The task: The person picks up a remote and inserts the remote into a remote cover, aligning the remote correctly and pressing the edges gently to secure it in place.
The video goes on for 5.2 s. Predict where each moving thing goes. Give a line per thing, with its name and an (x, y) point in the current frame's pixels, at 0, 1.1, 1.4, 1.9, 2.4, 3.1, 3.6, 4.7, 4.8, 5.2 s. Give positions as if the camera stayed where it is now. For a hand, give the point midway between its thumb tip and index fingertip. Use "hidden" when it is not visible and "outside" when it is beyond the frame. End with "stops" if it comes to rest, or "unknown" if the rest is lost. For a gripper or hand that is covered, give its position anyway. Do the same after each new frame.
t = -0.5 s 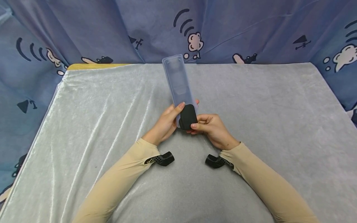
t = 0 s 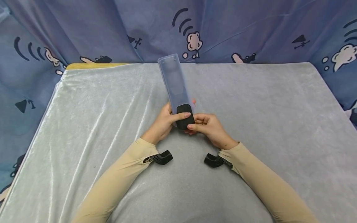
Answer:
black remote control: (180, 101) (181, 105) (181, 105) (178, 102) (177, 102) (182, 103) (189, 110) (205, 99) stops
translucent silicone remote cover: (175, 89) (180, 94) (178, 94) (176, 91) (175, 91) (181, 93) (190, 101) (209, 90) stops
left hand: (195, 106) (196, 105) (195, 105) (193, 105) (191, 101) (195, 109) (200, 116) (194, 119) stops
right hand: (193, 123) (198, 121) (202, 119) (202, 119) (200, 125) (203, 109) (195, 95) (216, 85) stops

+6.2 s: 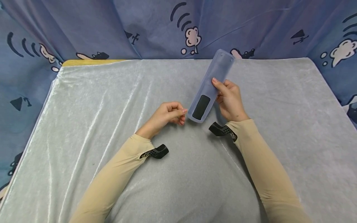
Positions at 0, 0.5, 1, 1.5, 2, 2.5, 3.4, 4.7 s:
black remote control: (208, 92) (196, 100) (194, 99) (194, 101) (195, 98) (191, 104) (187, 103) (185, 112)
translucent silicone remote cover: (211, 85) (197, 95) (196, 93) (195, 97) (195, 96) (191, 102) (187, 103) (185, 112)
left hand: (192, 113) (196, 111) (194, 110) (198, 114) (192, 107) (191, 108) (187, 107) (185, 114)
right hand: (218, 81) (203, 87) (204, 86) (203, 90) (202, 89) (197, 96) (198, 99) (197, 107)

